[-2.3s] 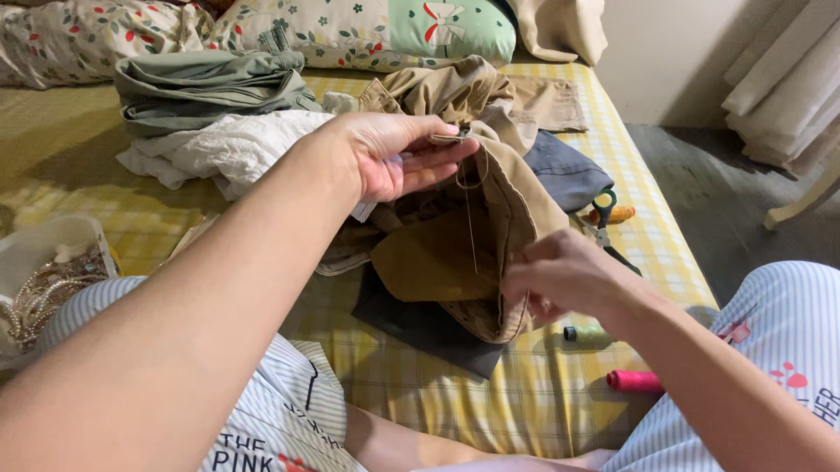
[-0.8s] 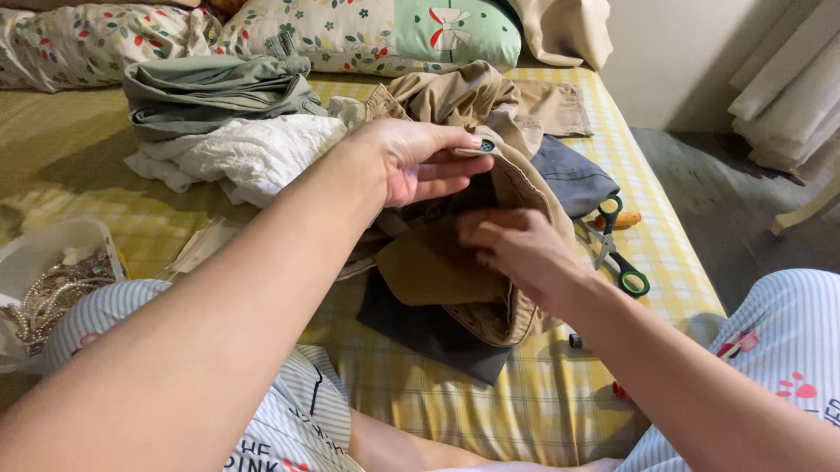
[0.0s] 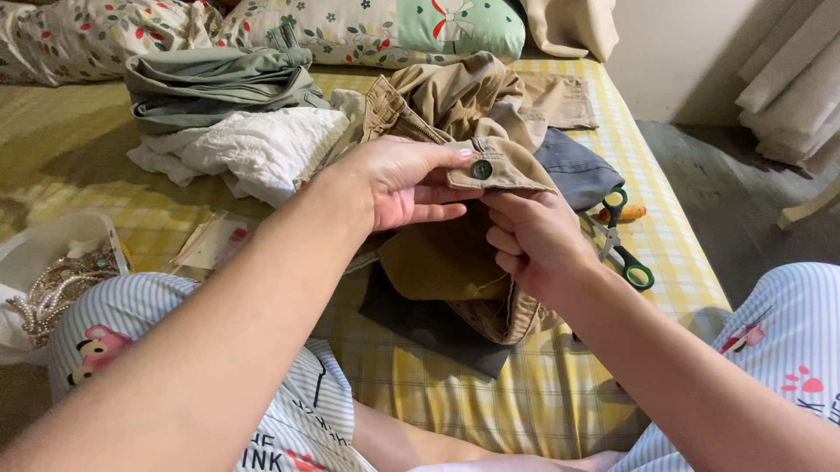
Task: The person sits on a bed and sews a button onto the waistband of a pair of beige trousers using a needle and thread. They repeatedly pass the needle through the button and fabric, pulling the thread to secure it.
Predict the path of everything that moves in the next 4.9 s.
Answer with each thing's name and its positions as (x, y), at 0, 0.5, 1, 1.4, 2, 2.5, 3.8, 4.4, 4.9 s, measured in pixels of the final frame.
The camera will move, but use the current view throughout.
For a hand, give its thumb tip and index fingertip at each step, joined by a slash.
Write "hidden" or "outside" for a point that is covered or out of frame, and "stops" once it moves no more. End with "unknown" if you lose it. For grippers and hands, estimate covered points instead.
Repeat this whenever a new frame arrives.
dark round button: (482, 169) (473, 171) (469, 147) (449, 137) (448, 146) (448, 151) (472, 159) stops
sewing needle with thread: (483, 197) (481, 194) (483, 203) (586, 221) (730, 124) (703, 95) (474, 188) stops
left hand: (467, 152)/(470, 160) (465, 163)/(466, 169) (457, 145)/(456, 151) (443, 134)/(437, 136) (439, 145)/(435, 147) (440, 152)/(437, 153) (466, 147)/(464, 154) stops
right hand: (486, 190)/(493, 195) (480, 194)/(479, 199) (500, 213)/(485, 220) (604, 221)/(597, 231) (753, 110)/(733, 127) (735, 68)/(706, 87) (486, 197)/(473, 189) (479, 198)/(468, 193) (482, 194)/(473, 189)

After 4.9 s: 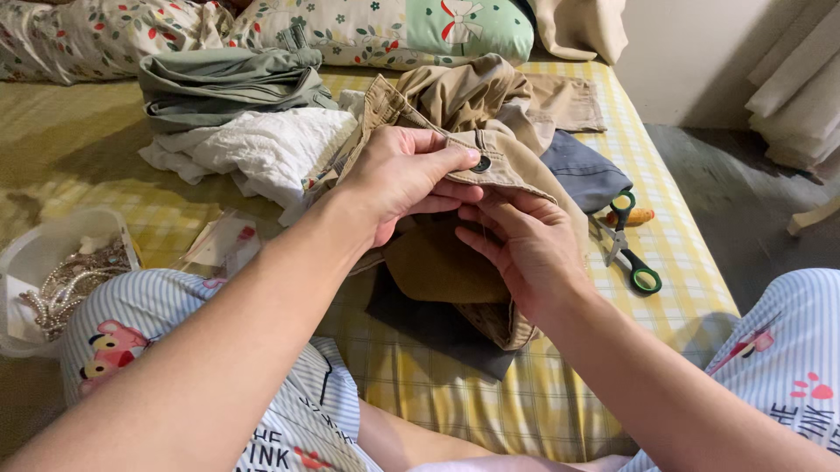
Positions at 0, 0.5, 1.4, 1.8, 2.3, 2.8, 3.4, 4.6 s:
dark round button: (482, 163) (482, 165) (487, 166) (482, 166) (472, 167) (470, 152) (489, 142) (497, 148)
sewing needle with thread: (482, 193) (482, 193) (491, 152) (489, 157) (481, 155) (493, 182) (490, 174) (492, 186)
left hand: (473, 153)/(476, 160) (475, 153)/(476, 160) (481, 151)/(478, 159) (472, 160)/(474, 164) (462, 165)/(466, 166) (458, 152)/(462, 152) (476, 142)/(473, 145) (500, 157)/(504, 138)
right hand: (490, 196)/(481, 191) (494, 193)/(484, 184) (505, 152)/(498, 138) (505, 138)/(501, 143) (488, 163)/(485, 146) (509, 167)/(491, 173) (497, 165)/(486, 165) (501, 190)/(493, 179)

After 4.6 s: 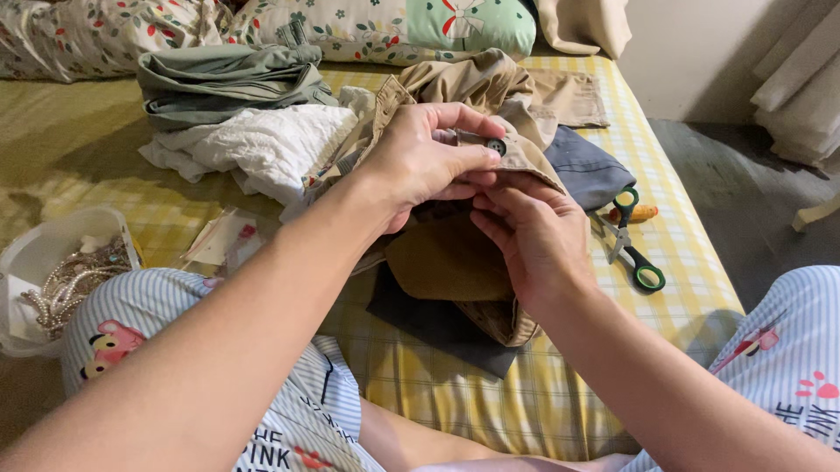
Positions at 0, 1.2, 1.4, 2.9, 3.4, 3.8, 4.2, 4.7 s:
left hand: (498, 156)/(503, 137) (480, 136)/(484, 137) (479, 136)/(482, 137) (489, 157)/(481, 139) (488, 158)/(480, 142) (486, 160)/(478, 147) (488, 170)/(479, 152) (486, 169)/(479, 152)

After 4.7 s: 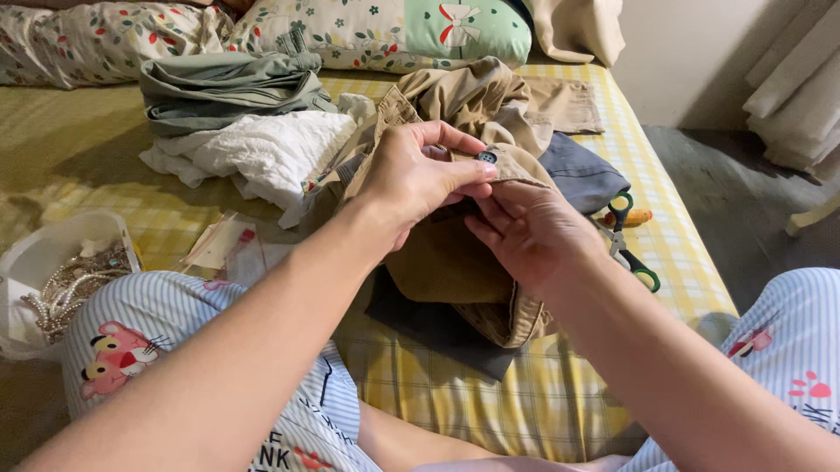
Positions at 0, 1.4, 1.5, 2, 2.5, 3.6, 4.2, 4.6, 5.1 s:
dark round button: (487, 157) (467, 169) (466, 173) (457, 190) (470, 161) (483, 167) (502, 160) stops
sewing needle with thread: (491, 187) (501, 188) (493, 184) (492, 196) (475, 164) (517, 152) (515, 166) (514, 157) (506, 160)
left hand: (488, 171)/(481, 154) (465, 167)/(460, 159) (461, 168)/(444, 152) (450, 190)/(445, 184) (460, 161)/(457, 161) (471, 155)/(470, 167) (493, 151)/(488, 164) stops
right hand: (494, 184)/(486, 171) (506, 182)/(513, 184) (505, 184)/(508, 190) (516, 196)/(500, 207) (489, 169)/(513, 174) (533, 163)/(518, 159) (535, 165)/(533, 164) (531, 156)/(528, 159) (518, 157)/(517, 162)

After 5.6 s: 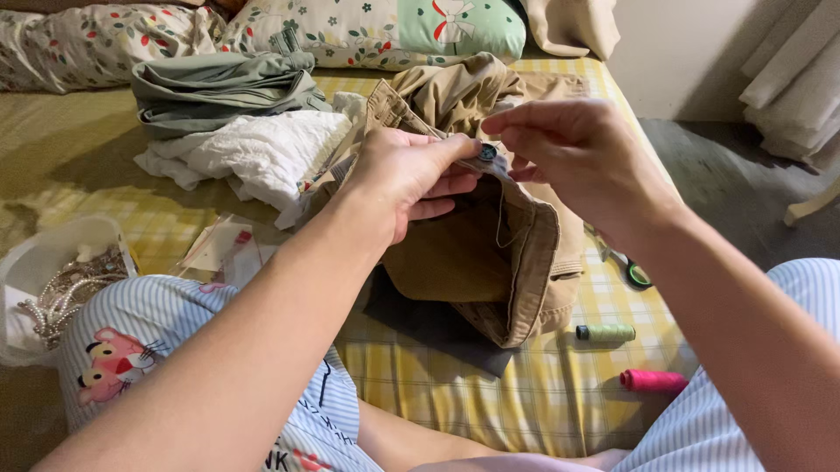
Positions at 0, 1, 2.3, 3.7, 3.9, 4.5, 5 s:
beige trousers: (479, 210) (481, 209) (473, 208) (494, 198) (485, 201) (477, 207) (476, 210)
dark round button: (487, 153) hidden hidden hidden hidden (498, 129) (481, 169)
sewing needle with thread: (487, 140) (467, 159) (473, 183) (452, 241) (467, 201) (497, 163) (478, 196)
left hand: (474, 146)/(471, 157) (461, 155)/(457, 172) (495, 102)/(499, 116) (502, 98)/(509, 111) (499, 103)/(504, 118) (486, 124)/(491, 139) (468, 166)/(467, 175)
right hand: (508, 133)/(487, 127) (478, 158)/(470, 153) (487, 185)/(480, 179) (455, 246)/(440, 250) (469, 192)/(458, 185) (504, 167)/(510, 178) (476, 195)/(492, 201)

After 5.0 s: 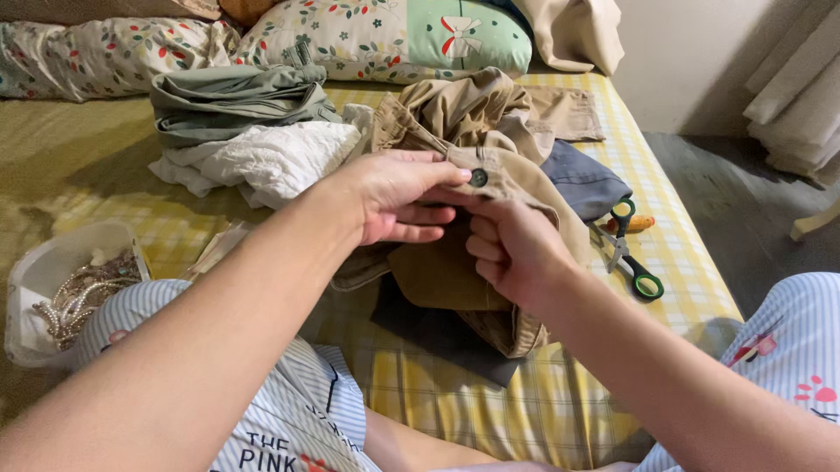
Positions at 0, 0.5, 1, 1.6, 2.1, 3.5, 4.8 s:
dark round button: (478, 177) (474, 183) (473, 169) (476, 165) hidden hidden (509, 168)
sewing needle with thread: (475, 203) (466, 218) (468, 213) (476, 155) (502, 192) (514, 186) hidden
left hand: (465, 174)/(464, 183) (472, 180)/(459, 197) (481, 185)/(472, 184) (465, 169)/(470, 179) (490, 117)/(474, 116) (500, 124)/(502, 138) (505, 152)/(498, 150)
right hand: (473, 202)/(488, 208) (465, 223)/(462, 230) (468, 217)/(478, 232) (485, 169)/(473, 144) (530, 145)/(519, 145) (539, 157)/(530, 150) (504, 192)/(489, 183)

